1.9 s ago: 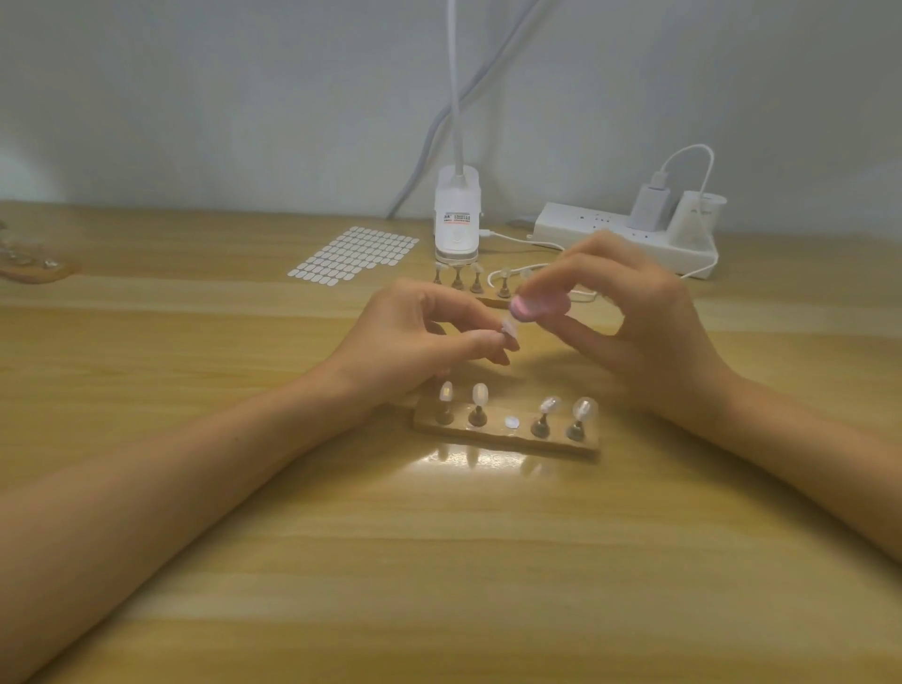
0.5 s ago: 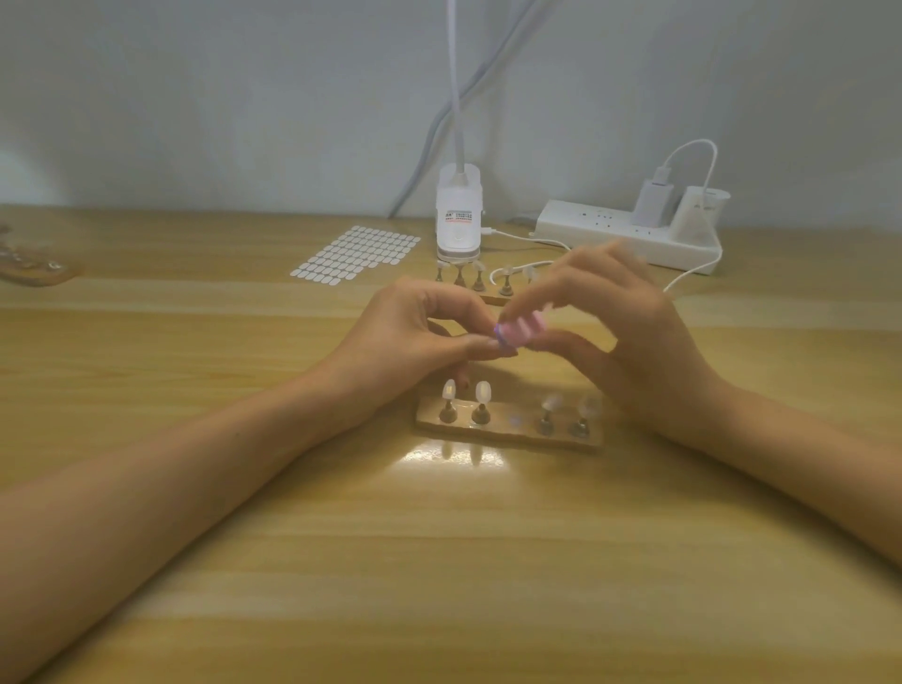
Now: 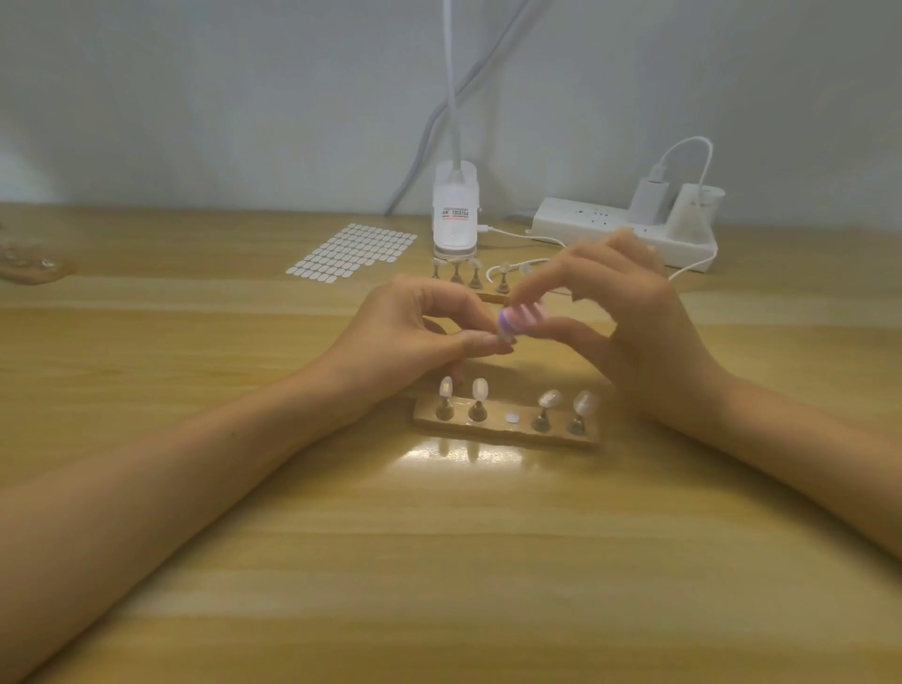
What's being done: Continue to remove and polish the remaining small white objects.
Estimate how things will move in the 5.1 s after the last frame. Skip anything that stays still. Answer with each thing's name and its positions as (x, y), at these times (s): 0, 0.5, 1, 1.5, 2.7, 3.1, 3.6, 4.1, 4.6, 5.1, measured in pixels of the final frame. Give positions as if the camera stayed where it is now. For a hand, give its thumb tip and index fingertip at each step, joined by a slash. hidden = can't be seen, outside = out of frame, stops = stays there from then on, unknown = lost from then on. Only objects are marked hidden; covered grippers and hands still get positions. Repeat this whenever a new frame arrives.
pink nail buffer: (521, 319) (534, 311) (541, 306) (541, 306) (547, 312) (543, 308) (549, 300) (545, 308) (538, 310) (536, 308)
white nail tip on metal stand: (505, 336) (510, 335) (509, 335) (509, 337) (513, 335) (508, 326) (497, 298) (532, 393) (515, 402) (493, 400)
wooden nail tip holder: (506, 422) (506, 422) (506, 422) (506, 422) (506, 422) (506, 422) (506, 422) (506, 422) (506, 422) (486, 406)
left hand: (509, 347)/(507, 349) (513, 344)/(512, 348) (507, 342)/(508, 350) (506, 344)/(510, 350) (504, 341)/(512, 344) (503, 335)/(510, 341) (494, 311)/(501, 315) (541, 408)/(540, 385) (528, 415)/(518, 414) (508, 399)/(500, 394)
right hand: (519, 325)/(519, 314) (528, 323)/(522, 308) (534, 316)/(523, 301) (531, 316)/(523, 300) (536, 322)/(528, 303) (535, 320)/(527, 304) (541, 308)/(539, 292) (535, 318)/(531, 301) (529, 320)/(525, 303) (535, 313)/(528, 304)

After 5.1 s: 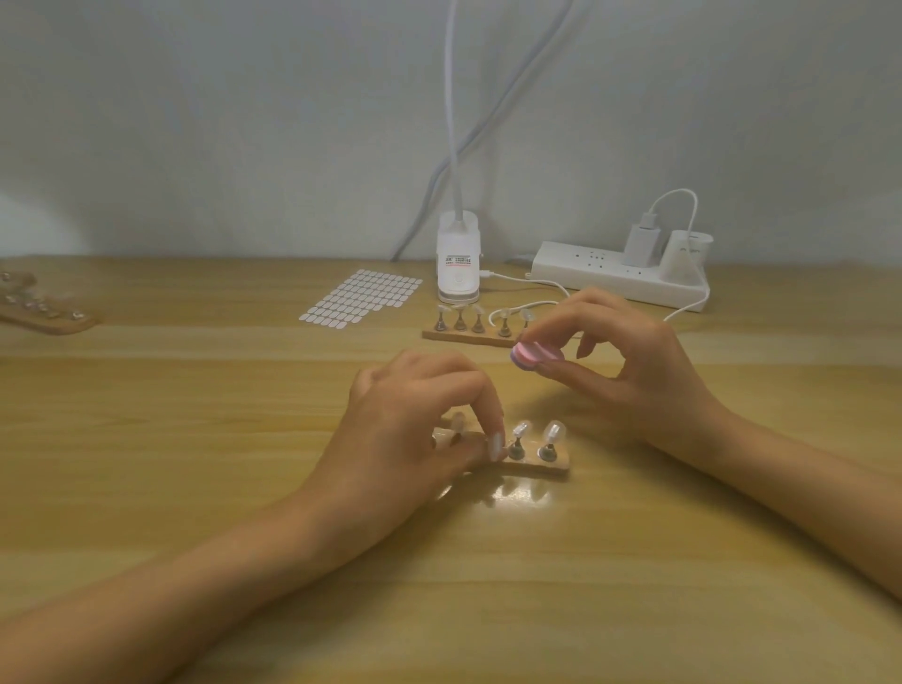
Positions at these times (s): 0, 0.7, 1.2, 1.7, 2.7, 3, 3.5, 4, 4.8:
pink nail buffer: (536, 354) (493, 370) (505, 365) (533, 353) (524, 349) (526, 344) (524, 346) (495, 351) (485, 360)
white nail tip on metal stand: (496, 446) (472, 384) (473, 379) (484, 411) (494, 427) stops
white nail tip on metal stand: (519, 437) (519, 437) (519, 437) (519, 437) (518, 423) (525, 437) (467, 312) (488, 366) (474, 374)
left hand: (510, 444)/(501, 442) (493, 380)/(476, 377) (494, 380)/(476, 382) (509, 421)/(485, 413) (532, 442)/(524, 432) (536, 432)/(519, 433) (480, 332)/(467, 325) (485, 376)/(487, 374) (483, 366)/(480, 367)
right hand: (534, 360)/(528, 350) (495, 372)/(490, 354) (504, 371)/(498, 355) (529, 361)/(529, 347) (523, 354)/(528, 344) (523, 351)/(526, 341) (523, 352)/(522, 339) (496, 358)/(494, 348) (494, 364)/(484, 343)

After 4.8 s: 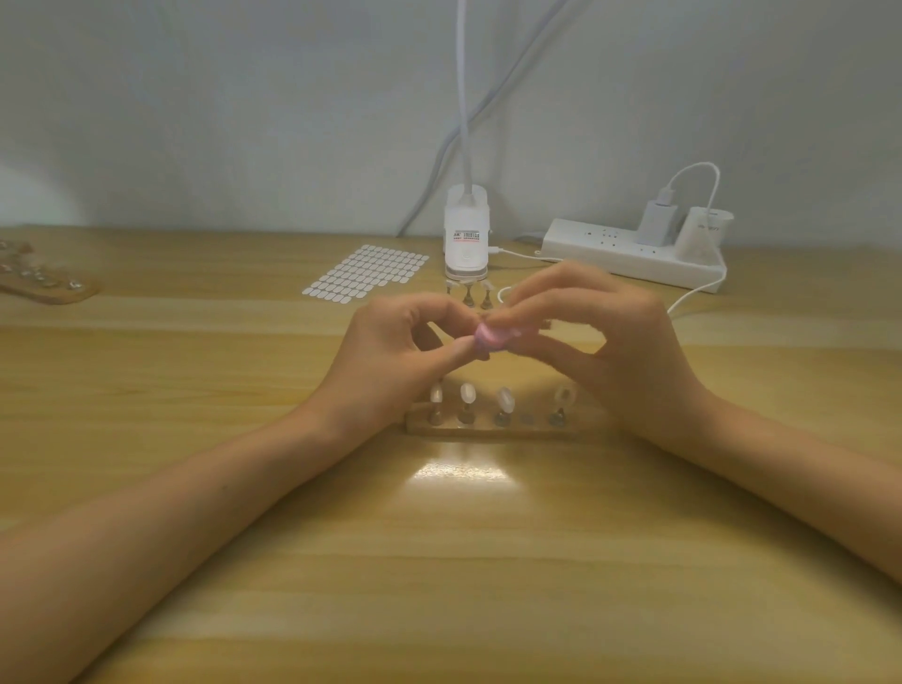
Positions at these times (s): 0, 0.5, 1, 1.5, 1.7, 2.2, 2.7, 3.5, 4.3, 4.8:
pink nail buffer: (496, 336) (504, 324) (508, 319) (512, 314) (513, 313) (515, 316) (506, 327) (486, 351) (531, 301) (528, 303)
white nail tip on metal stand: (483, 350) (491, 339) (491, 336) (497, 337) (496, 335) (496, 336) (495, 344) hidden (490, 324) (478, 319)
right hand: (505, 340)/(495, 318) (512, 331)/(499, 306) (509, 328)/(499, 306) (510, 325)/(500, 301) (511, 326)/(499, 299) (513, 326)/(500, 299) (505, 333)/(494, 307) (498, 345)/(486, 323) (532, 304)/(522, 284) (528, 311)/(518, 288)

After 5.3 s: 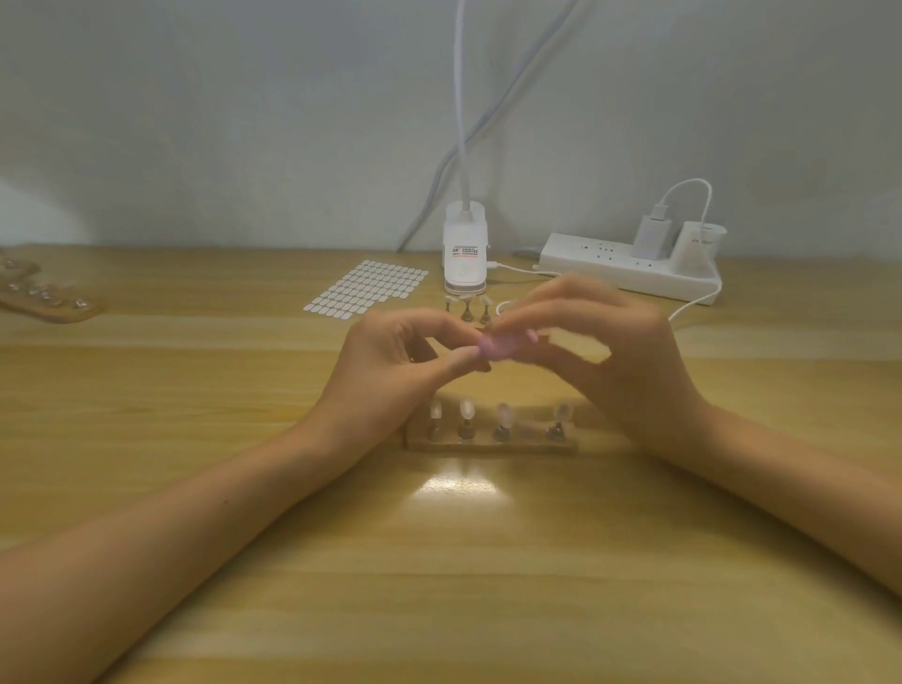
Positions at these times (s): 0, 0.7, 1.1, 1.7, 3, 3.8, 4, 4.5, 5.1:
pink nail buffer: (506, 346) (489, 365) (504, 350) (499, 344) (505, 337) (516, 324) (516, 311) (504, 330) (504, 334)
white nail tip on metal stand: (482, 355) hidden hidden hidden (498, 358) (500, 353) (497, 344) (490, 346) (498, 354)
right hand: (509, 349)/(498, 324) (497, 358)/(485, 339) (503, 353)/(492, 333) (503, 347)/(492, 325) (504, 345)/(494, 318) (516, 329)/(503, 304) (523, 314)/(512, 287) (507, 339)/(494, 309) (505, 334)/(499, 320)

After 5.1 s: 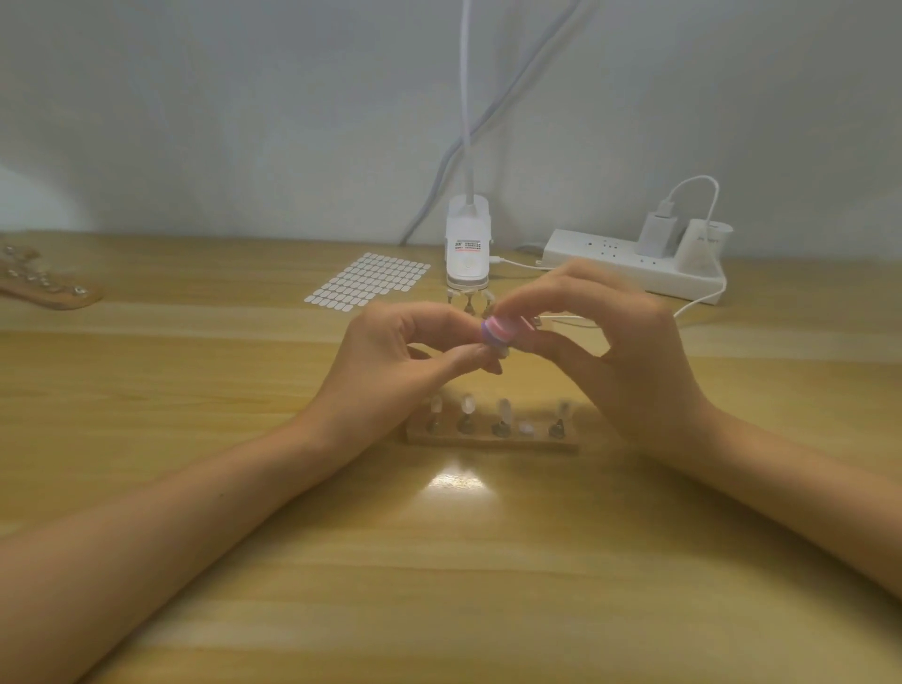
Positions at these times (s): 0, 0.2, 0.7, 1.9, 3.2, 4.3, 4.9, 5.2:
pink nail buffer: (506, 329) (508, 326) (510, 329) (515, 321) (513, 336) (531, 295) (528, 309) (524, 317)
right hand: (507, 329)/(502, 314) (505, 331)/(500, 314) (509, 331)/(500, 314) (513, 326)/(499, 307) (506, 335)/(500, 316) (529, 298)/(526, 278) (527, 315)/(518, 294) (523, 322)/(516, 306)

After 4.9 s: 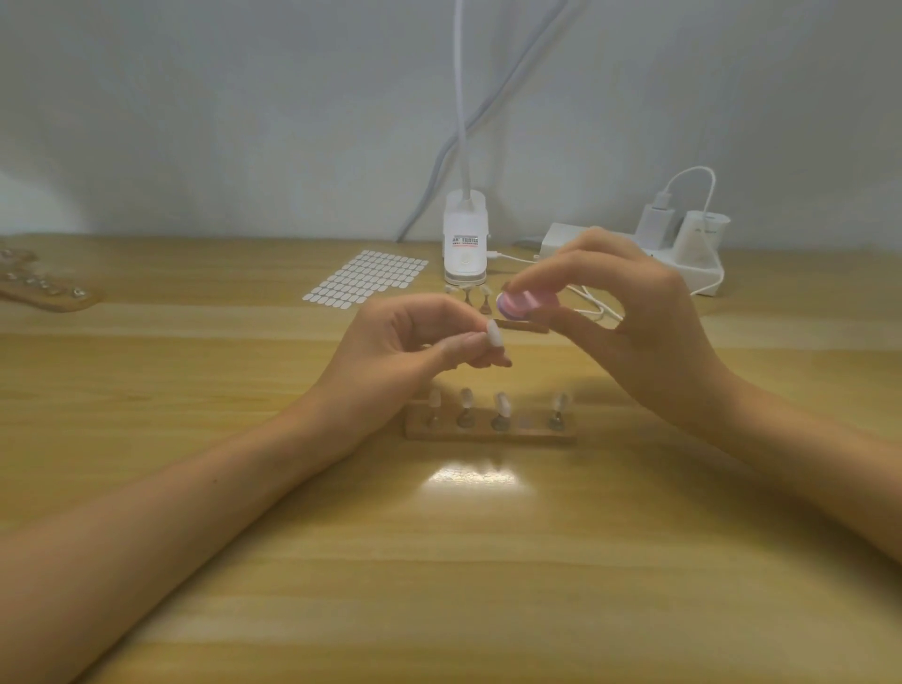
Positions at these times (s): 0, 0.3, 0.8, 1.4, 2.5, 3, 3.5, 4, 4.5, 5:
pink nail buffer: (524, 303) (521, 311) (507, 342) (539, 311) (538, 302) (539, 299) (510, 329) (510, 323) (504, 336) (501, 336)
white nail tip on metal stand: (493, 334) (491, 334) (488, 356) (554, 404) (528, 411) stops
white nail tip on metal stand: (558, 409) (558, 409) (558, 409) (558, 409) (564, 408) (513, 312) (497, 344) (499, 340) hidden hidden
left hand: (491, 339)/(502, 339) (493, 341)/(504, 341) (497, 346)/(509, 345) (566, 418)/(553, 404) (574, 419)/(562, 399) (524, 314)/(521, 310) (500, 352)/(499, 346) (493, 347)/(499, 345) (504, 345)/(507, 352) (499, 345)/(503, 357)
right hand: (523, 309)/(515, 288) (519, 316)/(512, 300) (508, 332)/(498, 320) (539, 317)/(536, 308) (534, 306)/(533, 299) (540, 301)/(538, 289) (511, 331)/(504, 313) (515, 326)/(505, 306) (507, 343)/(494, 317) (505, 341)/(491, 318)

